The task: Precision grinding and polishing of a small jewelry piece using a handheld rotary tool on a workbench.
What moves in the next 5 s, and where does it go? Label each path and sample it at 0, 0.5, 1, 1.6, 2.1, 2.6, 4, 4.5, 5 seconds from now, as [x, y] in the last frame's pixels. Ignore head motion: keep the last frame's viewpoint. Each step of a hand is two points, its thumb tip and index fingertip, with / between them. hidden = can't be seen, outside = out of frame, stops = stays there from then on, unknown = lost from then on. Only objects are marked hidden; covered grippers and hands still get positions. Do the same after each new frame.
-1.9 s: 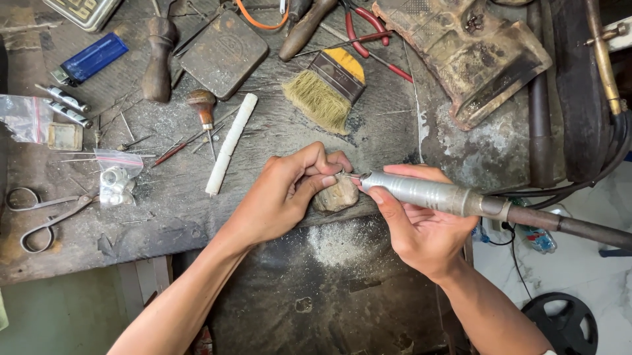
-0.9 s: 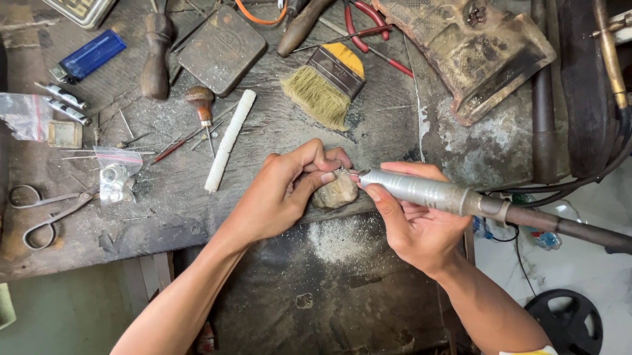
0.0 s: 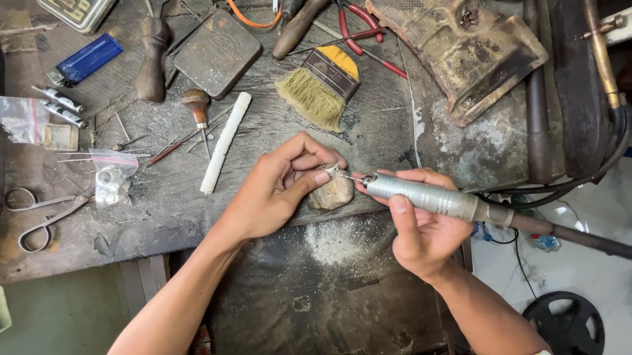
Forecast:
left hand: [327, 171]/[328, 170] [326, 171]/[308, 179] [323, 173]/[311, 178] [322, 172]/[313, 178] [325, 173]/[315, 179] [326, 171]/[307, 177] [325, 171]/[309, 177] [326, 171]/[320, 176] [325, 169]/[320, 173]
right hand: [391, 197]/[400, 175] [384, 197]/[398, 175] [374, 197]/[391, 173] [365, 190]/[381, 166] [369, 190]/[384, 166] [370, 193]/[388, 171] [359, 188]/[374, 167] [370, 198]/[388, 177] [386, 197]/[405, 172]

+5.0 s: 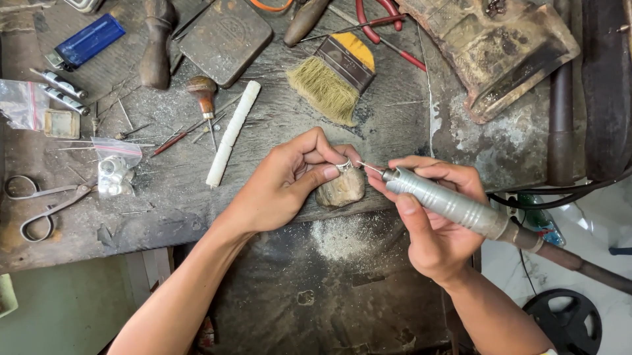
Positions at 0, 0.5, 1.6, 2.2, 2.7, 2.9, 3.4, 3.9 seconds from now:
silver rotary tool handpiece: [454, 207] [467, 193] [446, 198] [442, 202] [442, 201] [442, 197] [443, 196] [446, 202]
left hand: [337, 167]/[332, 170] [332, 170]/[322, 154] [335, 173]/[337, 174] [340, 169]/[324, 175] [339, 169]/[324, 175] [338, 169]/[323, 175] [340, 171]/[321, 176] [338, 169]/[328, 176]
right hand: [401, 199]/[422, 173] [415, 187]/[450, 160] [402, 191]/[427, 176] [385, 191]/[410, 170] [379, 189]/[398, 168] [382, 186]/[397, 166] [384, 188]/[397, 167] [386, 191]/[403, 171]

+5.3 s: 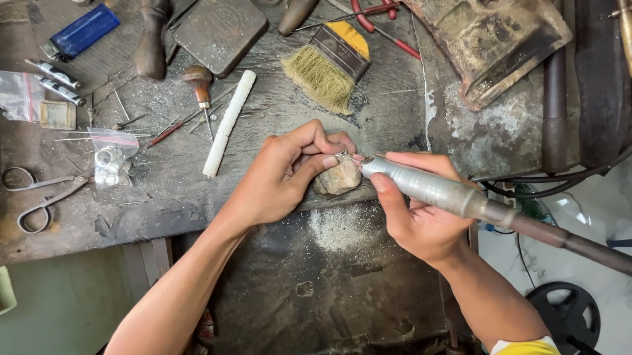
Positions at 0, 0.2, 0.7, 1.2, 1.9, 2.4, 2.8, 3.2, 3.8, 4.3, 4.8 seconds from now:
silver rotary tool handpiece: [434, 189] [450, 190] [453, 196] [449, 194] [449, 190] [449, 187] [446, 184] [447, 180] [451, 181] stops
small silver ring: [341, 156] [340, 155] [333, 143] [333, 143] [335, 144] [334, 145] [330, 143] [307, 143] stops
left hand: [333, 155]/[324, 163] [334, 154]/[331, 159] [332, 152]/[343, 138] [331, 144]/[335, 132] [330, 147]/[339, 133] [332, 154]/[334, 117] [329, 154]/[328, 117] [311, 168]/[328, 160] [296, 177]/[319, 186] [308, 164]/[344, 151] [296, 169]/[331, 180]
right hand: [375, 178]/[398, 157] [394, 175]/[415, 156] [401, 180]/[416, 162] [400, 180]/[415, 162] [399, 176]/[414, 156] [394, 170]/[409, 150] [399, 172]/[409, 150] [399, 168]/[411, 147] [403, 168]/[415, 146] [404, 172]/[417, 152] [408, 170]/[420, 150]

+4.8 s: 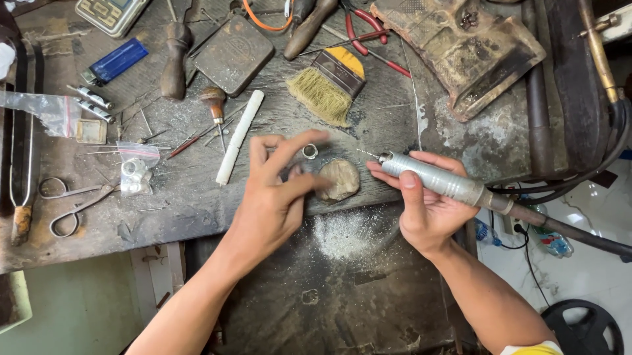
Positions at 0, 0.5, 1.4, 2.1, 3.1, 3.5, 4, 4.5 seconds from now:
silver rotary tool handpiece: [442, 180] [443, 182] [439, 186] [424, 204] [443, 182] [430, 189] stops
small silver ring: [310, 151] [310, 151] [310, 151] [310, 151] [334, 163] [338, 162] stops
white wax stick: [240, 137] [240, 137] [240, 137] [329, 188] [249, 131] stops
left hand: [300, 175]/[332, 184] [318, 207]/[335, 214] [252, 150]/[235, 120] [327, 187]/[332, 172] [332, 166]/[339, 142] [331, 163]/[342, 153] [336, 165]/[335, 167] [336, 164]/[335, 166]
right hand: [400, 173]/[411, 156] [400, 174]/[412, 156] [397, 179]/[407, 156] [382, 201]/[391, 179] [411, 178]/[419, 159] [400, 183]/[414, 169] [391, 183]/[405, 169] [391, 181]/[405, 168]

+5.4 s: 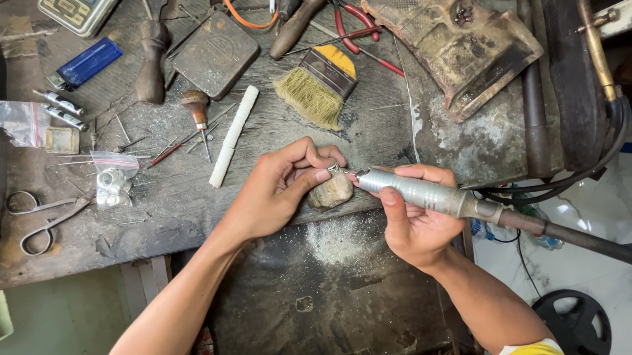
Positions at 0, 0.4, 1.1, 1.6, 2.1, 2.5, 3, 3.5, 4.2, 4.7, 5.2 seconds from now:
right hand: [389, 192]/[405, 176] [389, 191]/[406, 175] [388, 190]/[406, 175] [377, 182]/[393, 165] [373, 183]/[390, 165] [367, 183]/[386, 163] [367, 181]/[384, 161] [366, 182]/[382, 164] [367, 184]/[382, 166] [363, 187]/[382, 167] [361, 186]/[385, 166]

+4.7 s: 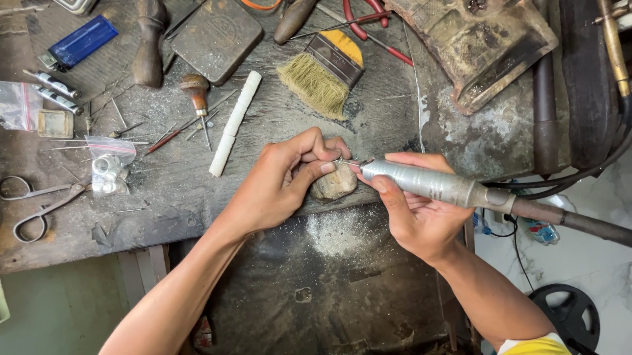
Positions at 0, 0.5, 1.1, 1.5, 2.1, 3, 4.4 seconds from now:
silver rotary tool handpiece: [433, 183] [434, 183] [433, 183] [432, 186] [453, 188] [440, 188] [432, 185]
left hand: [335, 165]/[332, 171] [334, 165]/[331, 169] [334, 163]/[330, 169] [335, 163]/[332, 169] [333, 158]/[326, 165] [336, 158]/[325, 165] [333, 159]/[318, 165]
right hand: [370, 179]/[390, 160] [367, 178]/[393, 159] [369, 179]/[393, 158] [368, 181]/[392, 160] [403, 183]/[419, 159] [392, 185]/[410, 164] [370, 183]/[385, 157]

